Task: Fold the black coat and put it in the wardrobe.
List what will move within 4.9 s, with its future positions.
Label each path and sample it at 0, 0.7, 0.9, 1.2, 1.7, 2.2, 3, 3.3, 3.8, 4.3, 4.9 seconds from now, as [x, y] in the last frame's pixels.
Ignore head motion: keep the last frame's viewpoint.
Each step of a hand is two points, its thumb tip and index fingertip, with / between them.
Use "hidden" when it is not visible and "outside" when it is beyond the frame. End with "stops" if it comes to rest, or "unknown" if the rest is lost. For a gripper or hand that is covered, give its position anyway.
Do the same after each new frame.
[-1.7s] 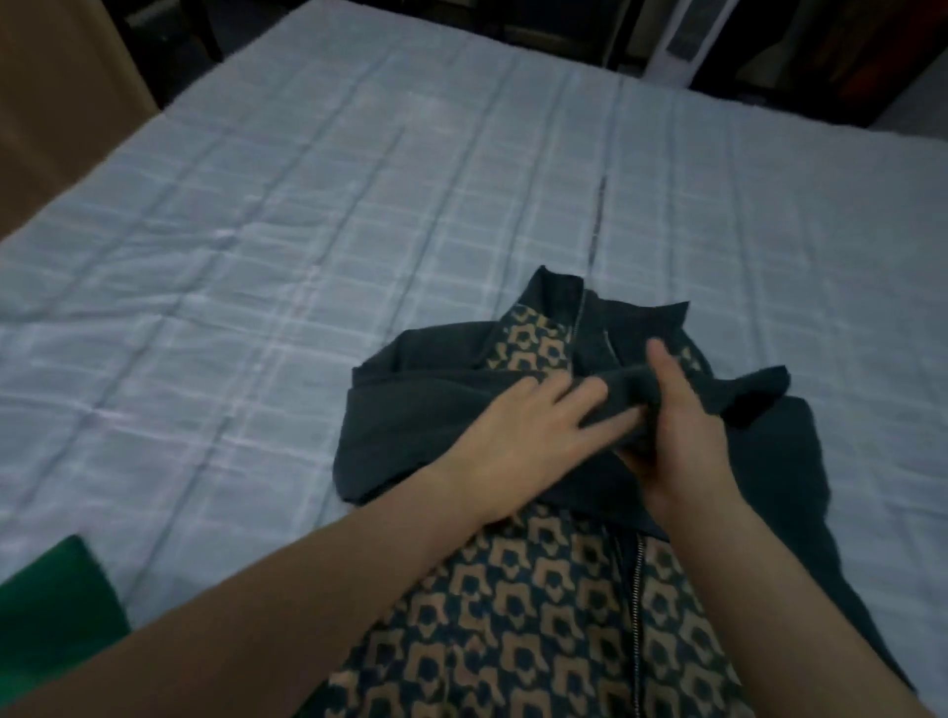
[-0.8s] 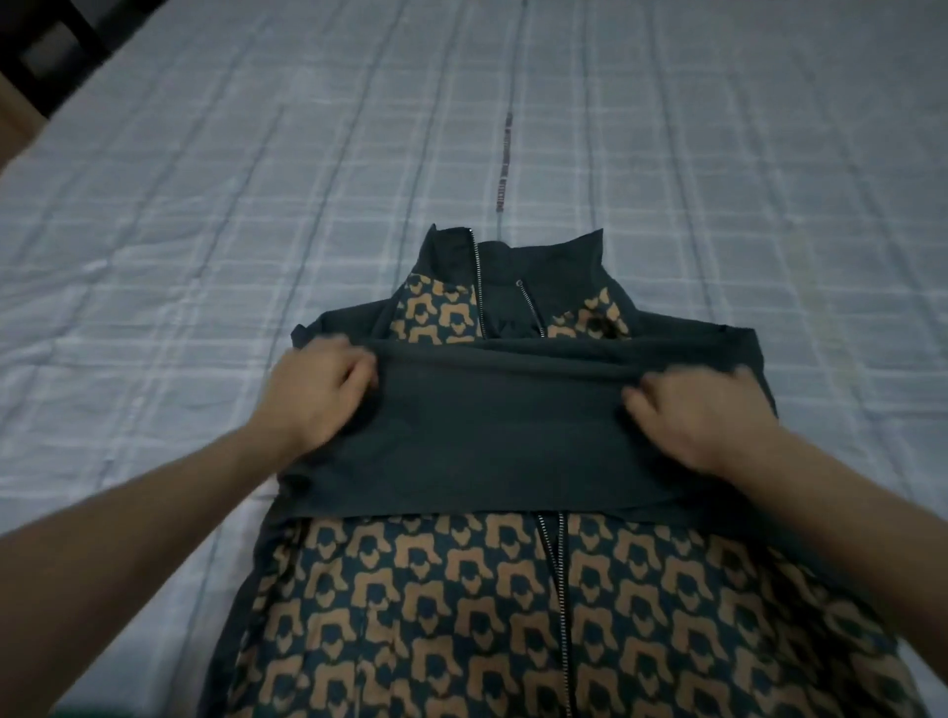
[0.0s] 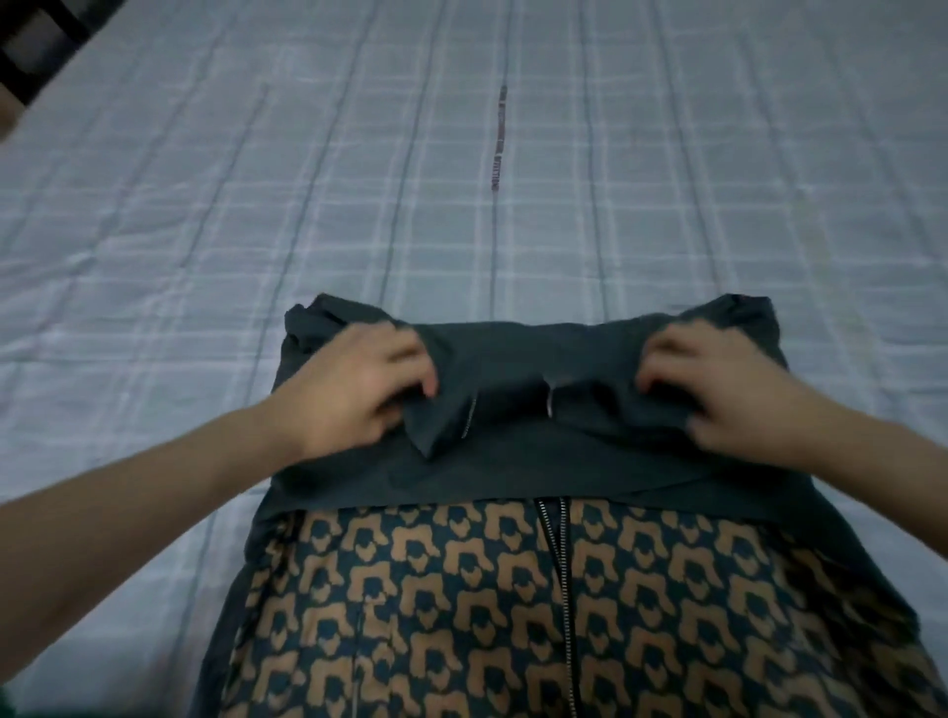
dark coat with tan patterned front: [541, 518] [544, 536] [549, 552] [564, 598] outside outside outside outside outside outside outside
left hand: [392, 405]/[429, 392] [410, 385]/[400, 328] [348, 362]/[367, 324] [323, 368]/[324, 342] outside [356, 675]/[370, 592] outside outside outside outside outside
right hand: [680, 410]/[634, 389] [642, 367]/[625, 321] [689, 342]/[663, 329] [730, 365]/[730, 326] outside/[893, 684] [750, 671]/[735, 561] outside/[913, 624] outside outside outside outside

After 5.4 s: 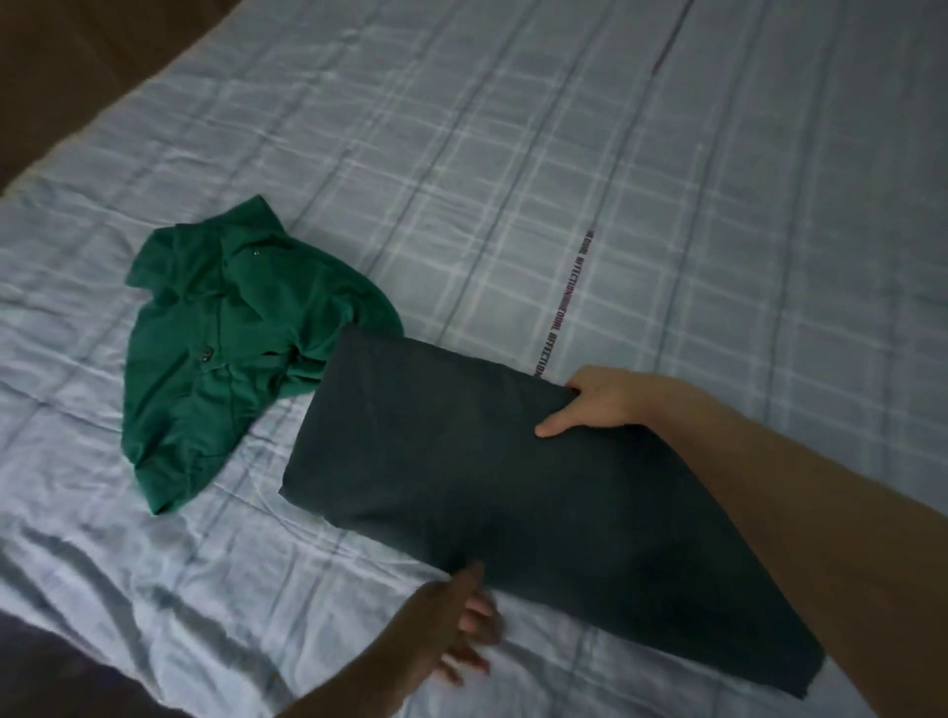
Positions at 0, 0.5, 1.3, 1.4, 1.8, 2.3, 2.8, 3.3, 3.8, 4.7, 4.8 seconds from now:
dark coat with tan patterned front: [541, 496] [652, 383] [610, 428] [613, 428] [603, 429] [610, 429] [618, 419] [586, 414] [582, 399] [645, 620] hidden
left hand: [495, 568]/[503, 632] [586, 319]/[579, 327] [522, 479]/[495, 480] [527, 436]/[492, 429] [554, 364]/[528, 361] [556, 378]/[542, 341] [583, 325]/[567, 318] [519, 339]/[467, 321] [576, 558]/[584, 459] unknown
right hand: [532, 432]/[552, 416] [685, 240]/[680, 256] [704, 477]/[680, 500] [741, 436]/[713, 486] [644, 370]/[678, 342] [669, 386]/[637, 387] [677, 344]/[689, 352] [634, 325]/[703, 307] [686, 571]/[647, 460] unknown

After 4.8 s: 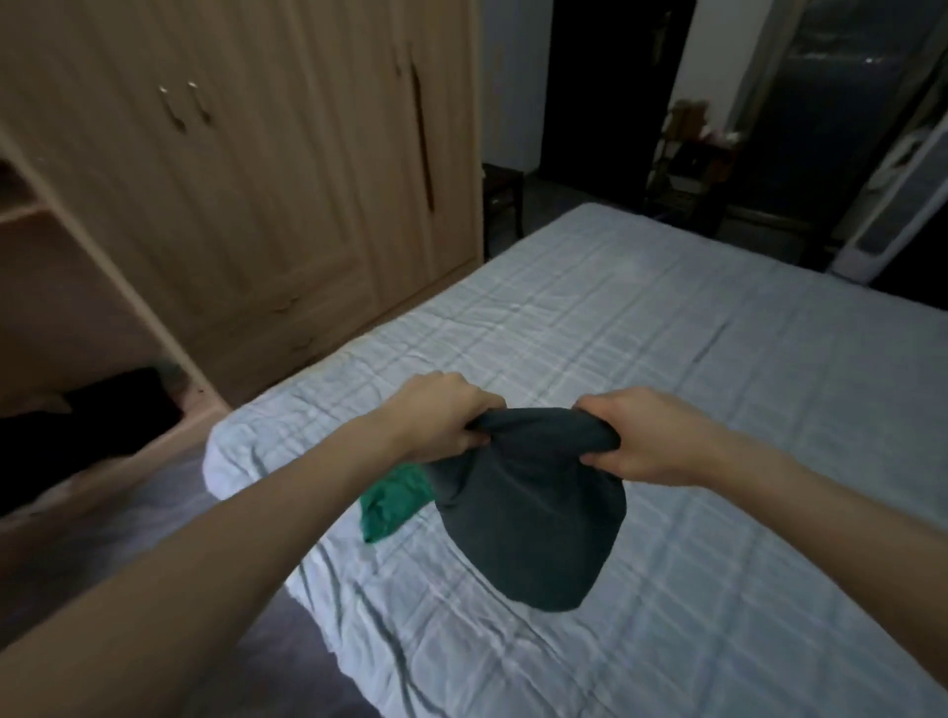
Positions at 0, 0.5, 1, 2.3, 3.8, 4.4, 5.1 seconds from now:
dark coat with tan patterned front: [533, 500] outside outside outside outside outside outside
left hand: [491, 434]/[498, 418] outside outside outside outside outside outside
right hand: [582, 456]/[581, 439] [22, 434]/[14, 404] outside outside outside outside outside

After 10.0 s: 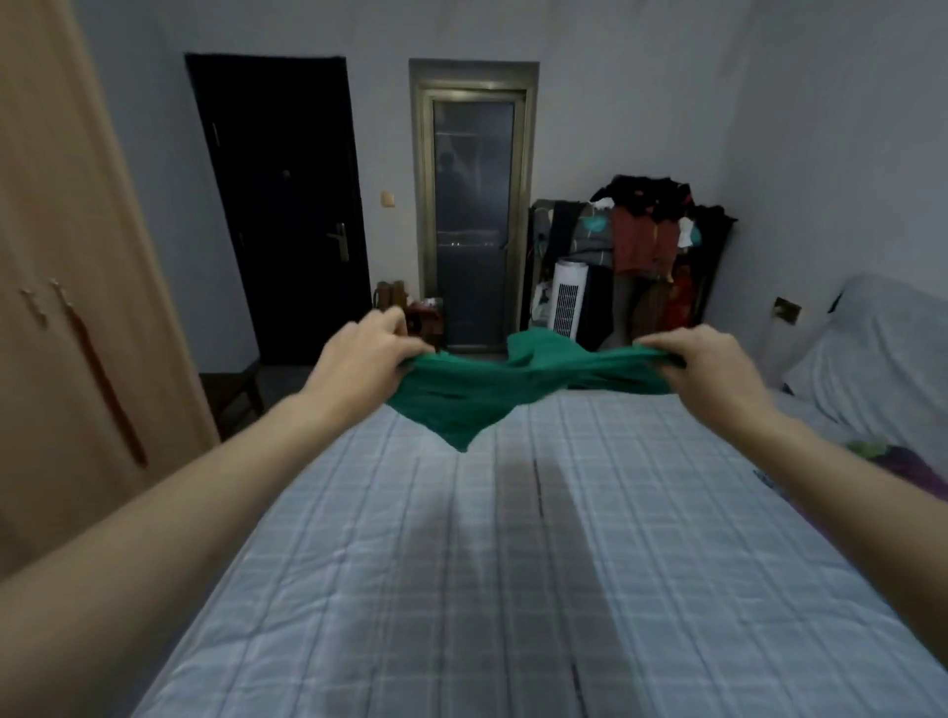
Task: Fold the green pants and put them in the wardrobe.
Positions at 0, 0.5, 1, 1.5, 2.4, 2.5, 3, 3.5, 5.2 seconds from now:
green pants: [518, 380] outside outside outside outside outside outside outside outside
left hand: [417, 365]/[435, 348] outside outside outside outside outside [493, 635]/[507, 626] [512, 590]/[508, 586] outside
right hand: [654, 364]/[638, 342] outside outside outside outside outside [496, 676]/[518, 620] [571, 594]/[575, 605] outside

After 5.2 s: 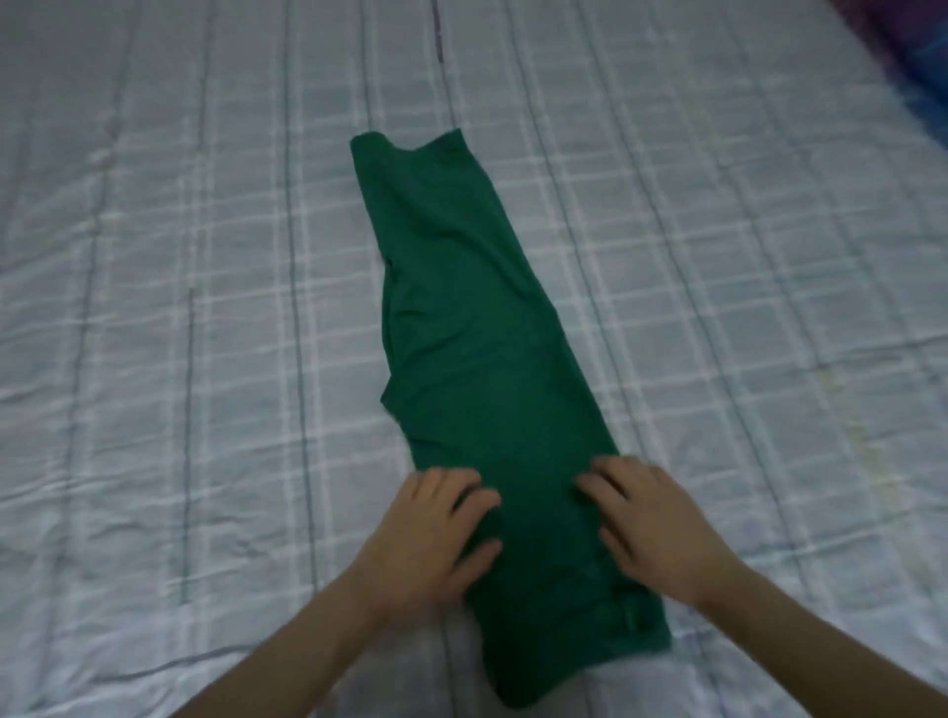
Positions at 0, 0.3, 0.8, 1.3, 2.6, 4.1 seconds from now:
green pants: [496, 415] [499, 431] [459, 513] [425, 652] [446, 500] [409, 468]
left hand: [498, 543]/[495, 496] [508, 690]/[523, 609] outside/[482, 694] outside/[394, 643] [364, 644]/[401, 615] [357, 486]/[363, 452]
right hand: [607, 534]/[584, 482] [636, 713]/[605, 597] [622, 701]/[579, 640] [549, 701]/[513, 662] [530, 638]/[509, 620] [464, 471]/[463, 434]

